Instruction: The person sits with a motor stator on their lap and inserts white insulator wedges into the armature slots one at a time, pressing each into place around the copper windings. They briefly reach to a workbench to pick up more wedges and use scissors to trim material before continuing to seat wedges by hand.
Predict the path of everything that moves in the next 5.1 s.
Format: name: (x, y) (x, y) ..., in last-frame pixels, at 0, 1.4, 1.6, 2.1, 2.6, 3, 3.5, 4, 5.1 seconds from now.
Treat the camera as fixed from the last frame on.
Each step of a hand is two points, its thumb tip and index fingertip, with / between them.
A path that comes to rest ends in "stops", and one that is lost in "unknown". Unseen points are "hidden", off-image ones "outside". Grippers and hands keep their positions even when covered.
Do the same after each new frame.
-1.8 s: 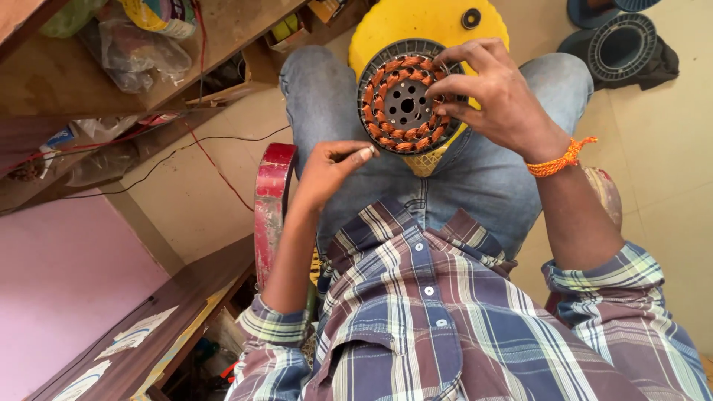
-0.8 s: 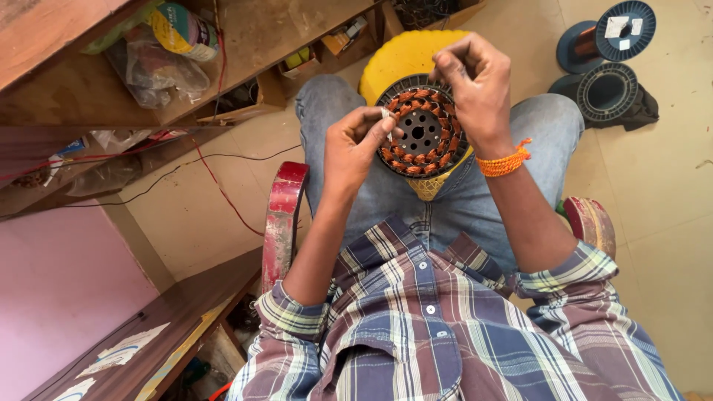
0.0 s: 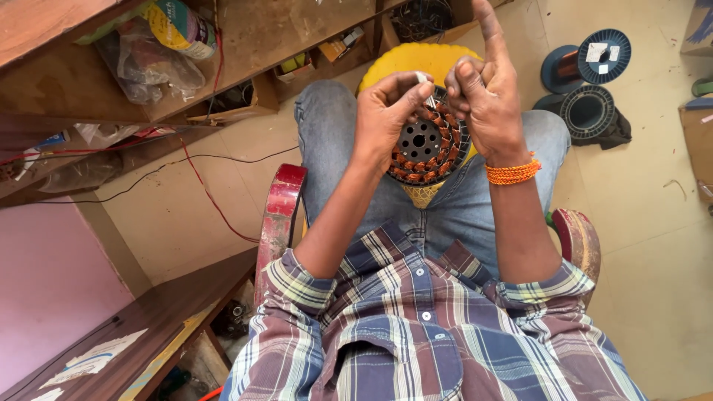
small white insulator pieces: (426, 87) (386, 87) (392, 93) (393, 99) (395, 101) (401, 103) (408, 105) (411, 108) (416, 113)
left hand: (426, 87)/(428, 78) (377, 73)/(380, 69) (383, 81)/(388, 82) (386, 85)/(388, 89) (389, 90)/(392, 90) (391, 95)/(392, 90) (397, 99)/(398, 95) (403, 104)/(403, 97) (410, 102)/(413, 94)
right hand: (459, 67)/(480, 12) (443, 94)/(439, 98) (426, 108)/(427, 109) (416, 115)/(420, 116) (414, 116)/(418, 117) (415, 110)/(420, 106) (422, 111)/(423, 108) (424, 115)/(427, 112) (428, 117)/(427, 115)

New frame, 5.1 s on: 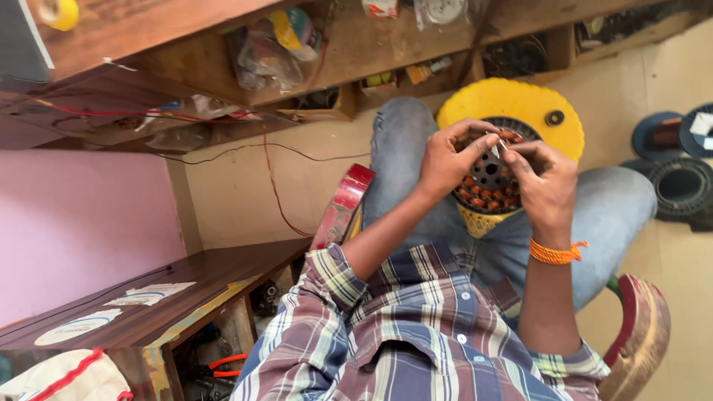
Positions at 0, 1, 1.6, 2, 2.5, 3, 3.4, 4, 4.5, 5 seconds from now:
left hand: (492, 135)/(497, 128) (512, 150)/(524, 133) (540, 160)/(545, 144) (544, 163)/(549, 146) (528, 139)/(527, 125) (526, 136)/(520, 129) (511, 120)/(509, 125) (506, 123)/(500, 130) (519, 150)/(522, 147) (525, 173)/(528, 166)
right hand: (508, 153)/(506, 151) (525, 157)/(527, 156) (525, 175)/(536, 171) (541, 173)/(545, 173) (531, 177)/(540, 173) (537, 180)/(544, 180) (535, 179)/(542, 177) (533, 178)/(543, 179) (541, 182)/(544, 181) (536, 187)/(542, 184)

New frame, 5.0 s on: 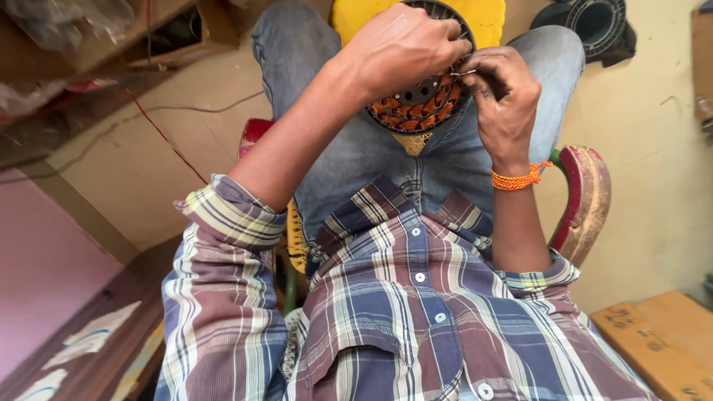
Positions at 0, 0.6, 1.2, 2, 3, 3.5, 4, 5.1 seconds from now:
small white insulator pieces: hidden hidden hidden hidden (324, 78) (383, 116) (390, 115) hidden
left hand: (448, 59)/(448, 48) (434, 65)/(453, 47) (450, 63)/(445, 56) (353, 10)/(362, 26) (327, 71)/(283, 21) (377, 109)/(383, 105) (373, 102)/(380, 105) (323, 82)/(318, 67)
right hand: (463, 73)/(468, 68) (456, 74)/(462, 71) (456, 75)/(457, 73) (476, 71)/(485, 49) (451, 96)/(459, 82) (521, 99)/(513, 94) (406, 123)/(416, 120) (415, 111)/(424, 112)

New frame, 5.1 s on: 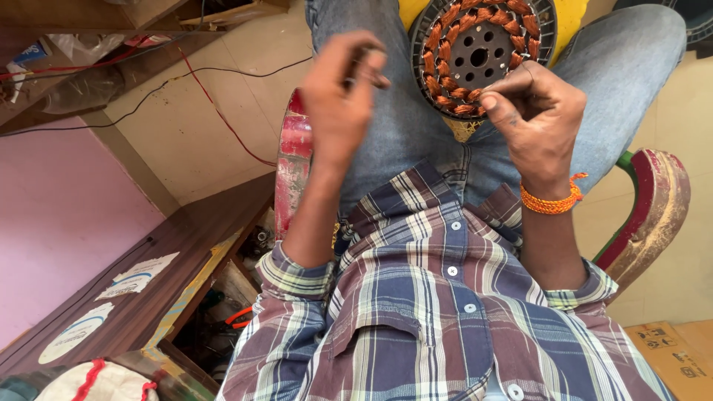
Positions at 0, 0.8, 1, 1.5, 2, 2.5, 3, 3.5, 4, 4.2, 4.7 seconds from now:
small white insulator pieces: hidden (429, 86) (432, 87) (430, 88) (437, 88) (449, 97) (457, 100) (453, 95) (459, 98) (461, 99) (429, 76)
left hand: (381, 56)/(378, 39) (411, 74)/(417, 72) (413, 75)/(418, 74) (411, 76)/(417, 75) (418, 76)/(423, 74) (432, 88)/(436, 84) (450, 102)/(448, 92) (443, 96)/(441, 90) (454, 102)/(452, 84) (461, 109)/(464, 86) (444, 97)/(449, 78)
right hand: (478, 96)/(487, 96) (459, 105)/(470, 108) (454, 103)/(465, 105) (452, 101)/(465, 104) (446, 96)/(461, 88) (453, 105)/(467, 97) (467, 106)/(475, 93) (462, 101)/(471, 87) (476, 95)/(485, 90) (476, 99)/(482, 92) (467, 104)/(477, 94)

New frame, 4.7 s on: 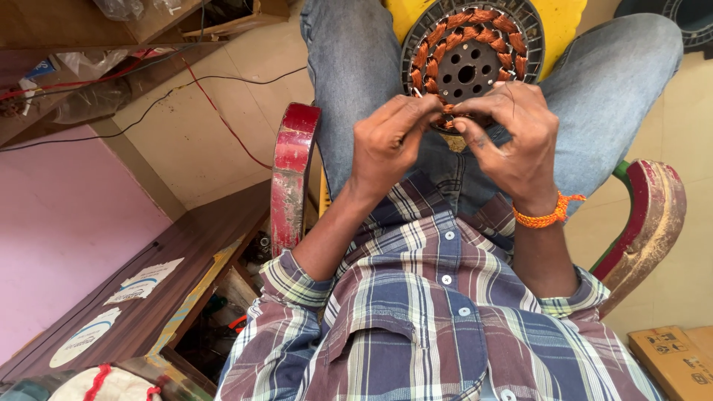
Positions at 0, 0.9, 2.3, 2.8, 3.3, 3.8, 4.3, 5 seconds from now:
small white insulator pieces: (418, 94) (427, 91) (424, 113) (450, 125) hidden hidden hidden hidden
left hand: (433, 113)/(437, 95) (435, 113)/(442, 95) (425, 111)/(425, 84) (433, 128)/(437, 116) (469, 138)/(467, 130) (514, 104)/(524, 87) (512, 98)/(522, 77) (497, 72)/(503, 56)
right hand: (456, 120)/(466, 110) (449, 121)/(462, 102) (467, 112)/(477, 99) (465, 131)/(476, 110) (503, 112)/(509, 106) (527, 86)/(537, 85) (524, 81)/(537, 83) (526, 112)/(540, 91)

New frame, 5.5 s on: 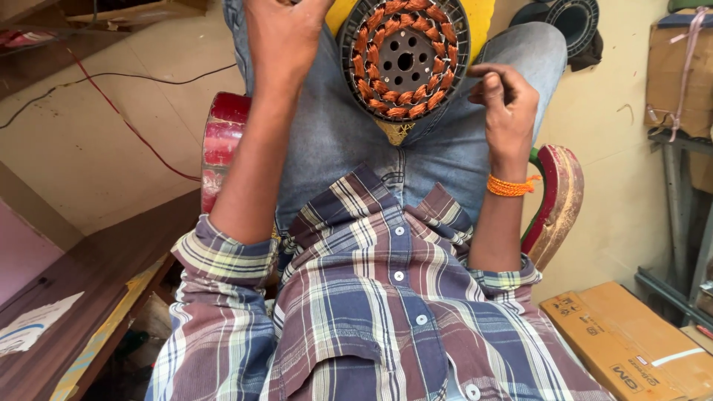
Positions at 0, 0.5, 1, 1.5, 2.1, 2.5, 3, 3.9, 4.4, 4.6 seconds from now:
small white insulator pieces: hidden hidden hidden hidden (360, 84) (398, 99) (380, 88) (386, 88) (395, 88) (397, 89)
left hand: outside/(310, 9) outside (444, 106)/(458, 90) (432, 117)/(437, 103) (363, 93)/(351, 52) (390, 90)/(390, 89) (367, 78)/(377, 77) (373, 74)/(382, 78) (382, 83)/(390, 78) (382, 84)/(392, 75)
right hand: (487, 74)/(473, 71) (477, 129)/(483, 120) (453, 130)/(458, 104) (430, 113)/(442, 97) (458, 88)/(461, 84) (425, 97)/(436, 85) (406, 106)/(417, 101) (409, 108)/(417, 99) (408, 95)/(417, 93) (411, 102)/(423, 94)

